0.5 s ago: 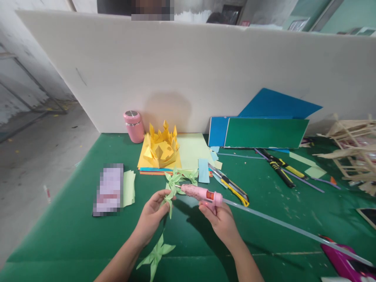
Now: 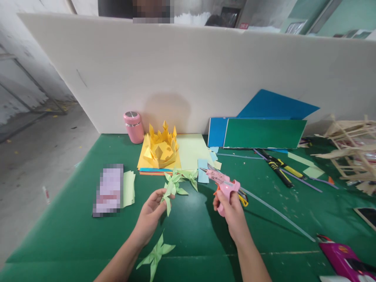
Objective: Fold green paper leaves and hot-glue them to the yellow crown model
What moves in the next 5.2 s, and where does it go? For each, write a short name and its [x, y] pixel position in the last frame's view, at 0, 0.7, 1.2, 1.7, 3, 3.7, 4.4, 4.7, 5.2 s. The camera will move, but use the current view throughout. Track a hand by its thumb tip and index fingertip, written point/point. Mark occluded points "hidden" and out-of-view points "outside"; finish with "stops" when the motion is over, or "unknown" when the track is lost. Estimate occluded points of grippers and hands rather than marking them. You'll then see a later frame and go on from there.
pink hot glue gun: [224, 185] [216, 187] stops
folded green paper leaf: [169, 194] [169, 197] [170, 199] [173, 205] [174, 207] [172, 206] [173, 206] [174, 203] [176, 207]
left hand: [169, 199]/[168, 193] [172, 202]/[170, 194] [175, 207]/[170, 197] [175, 208]/[175, 204] [171, 208]/[174, 211] [179, 207]/[174, 204] [180, 209]/[176, 202] [178, 206]/[174, 196] [176, 204]/[171, 198]
right hand: [217, 189]/[218, 190] [212, 193]/[220, 198] [180, 210]/[177, 213] [185, 205]/[180, 210] [179, 207]/[173, 204] [180, 207]/[176, 209] [180, 208]/[178, 211] [182, 203]/[179, 209] [186, 202]/[180, 207]

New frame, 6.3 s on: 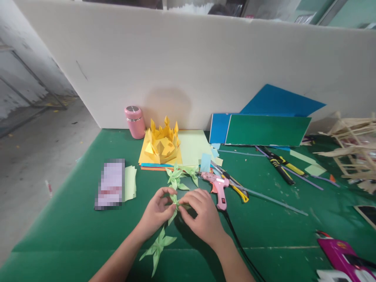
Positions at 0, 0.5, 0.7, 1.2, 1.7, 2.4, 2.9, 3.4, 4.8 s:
pink hot glue gun: [219, 184] [219, 184] [219, 184] [219, 184] [219, 184] [219, 184] [218, 183] [225, 179] [222, 182]
folded green paper leaf: [175, 205] [176, 204] [176, 203] [179, 204] [178, 205] [174, 192] [163, 189] [156, 186] [156, 186]
folded green paper leaf: [159, 246] [159, 246] [159, 246] [159, 246] [159, 246] [159, 246] [159, 246] [163, 236] [176, 185]
left hand: [178, 202]/[174, 195] [179, 205]/[175, 197] [178, 205]/[173, 196] [178, 205]/[175, 195] [180, 206]/[175, 198] [171, 193]/[164, 190] [166, 197]/[162, 197] [160, 239]/[166, 229] [176, 189]/[168, 173]
right hand: [181, 204]/[180, 208] [183, 202]/[180, 209] [182, 202]/[181, 205] [187, 200]/[185, 208] [184, 203]/[182, 206] [201, 194]/[194, 187] [215, 194]/[223, 201] [225, 192]/[229, 194] [213, 191]/[215, 190]

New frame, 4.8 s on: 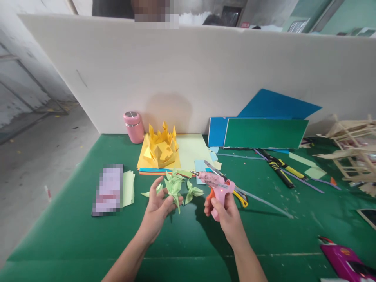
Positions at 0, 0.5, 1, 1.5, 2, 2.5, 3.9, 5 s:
pink hot glue gun: [219, 187] [208, 196] [203, 198] [205, 197] [211, 195] [249, 180] [246, 183] [246, 183]
folded green paper leaf: [173, 191] [174, 190] [173, 193] [174, 193] [176, 195] [174, 193] [176, 198] [177, 204]
left hand: [173, 194]/[166, 178] [171, 195]/[170, 184] [172, 195]/[171, 185] [175, 196]/[173, 187] [175, 197]/[175, 189] [173, 196]/[173, 189] [176, 200]/[175, 192] [174, 206]/[182, 207]
right hand: [211, 197]/[213, 195] [201, 207]/[197, 208] [201, 206]/[199, 213] [202, 205]/[207, 220] [206, 202]/[214, 220] [241, 185]/[241, 187] [183, 202]/[182, 205] [185, 201]/[180, 203]

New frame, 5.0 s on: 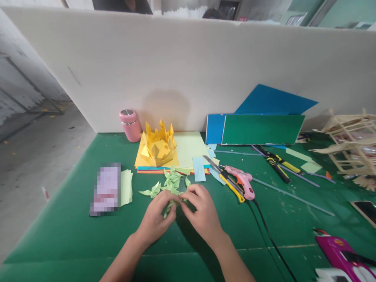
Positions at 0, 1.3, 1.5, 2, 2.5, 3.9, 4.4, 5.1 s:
left hand: [172, 204]/[180, 204] [175, 207]/[179, 200] [177, 207]/[179, 199] [176, 201]/[172, 195] [178, 201]/[172, 196] [179, 203]/[174, 197] [183, 205]/[178, 198] [179, 201]/[174, 196]
right hand: [183, 199]/[178, 201] [183, 202]/[181, 208] [184, 203]/[181, 209] [182, 200]/[179, 198] [183, 198]/[179, 202] [185, 196]/[182, 200] [186, 198]/[182, 205] [187, 195]/[185, 202]

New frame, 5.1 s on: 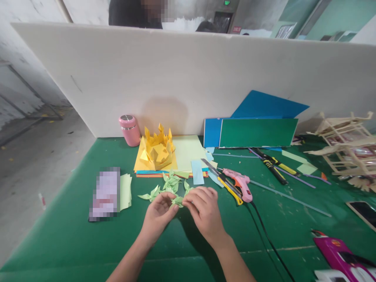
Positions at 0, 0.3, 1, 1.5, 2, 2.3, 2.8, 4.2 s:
folded green paper leaf: [178, 201] [178, 201] [177, 206] [178, 203] [179, 201] [188, 196] [204, 188] hidden
left hand: [178, 204]/[173, 199] [178, 204]/[172, 199] [184, 212]/[179, 202] [182, 209]/[177, 200] [181, 205]/[174, 199] [165, 197]/[162, 183] [176, 198]/[172, 177] [171, 182]/[168, 179]
right hand: [186, 198]/[184, 205] [188, 197]/[185, 204] [184, 201]/[182, 207] [184, 199]/[183, 207] [188, 197]/[186, 204] [202, 188]/[197, 195] [222, 182]/[213, 182] [210, 184]/[212, 190]

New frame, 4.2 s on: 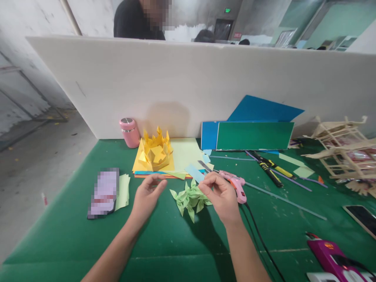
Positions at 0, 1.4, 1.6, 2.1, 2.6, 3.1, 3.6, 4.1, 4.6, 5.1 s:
pink hot glue gun: [236, 184] [236, 184] [236, 184] [233, 182] [233, 174] [191, 188] [184, 193] [184, 191] [189, 187] [187, 193]
yellow paper crown: [156, 151] [160, 139] [146, 147] [151, 160] [158, 162] [158, 167] stops
left hand: [166, 181]/[162, 179] [156, 151]/[155, 148] [151, 155]/[149, 149] [162, 174]/[161, 165] [158, 173]/[158, 167] [159, 179]/[161, 174] [157, 179]/[161, 179] [157, 180]/[160, 181] [156, 180]/[161, 174] [155, 179]/[161, 180]
right hand: [200, 183]/[203, 189] [203, 202]/[204, 214] [219, 200]/[221, 223] [232, 186]/[234, 189] [226, 185]/[227, 184] [187, 197]/[186, 197] [183, 200]/[182, 201] [183, 198]/[182, 196] [187, 195]/[185, 191] [185, 200]/[185, 202]

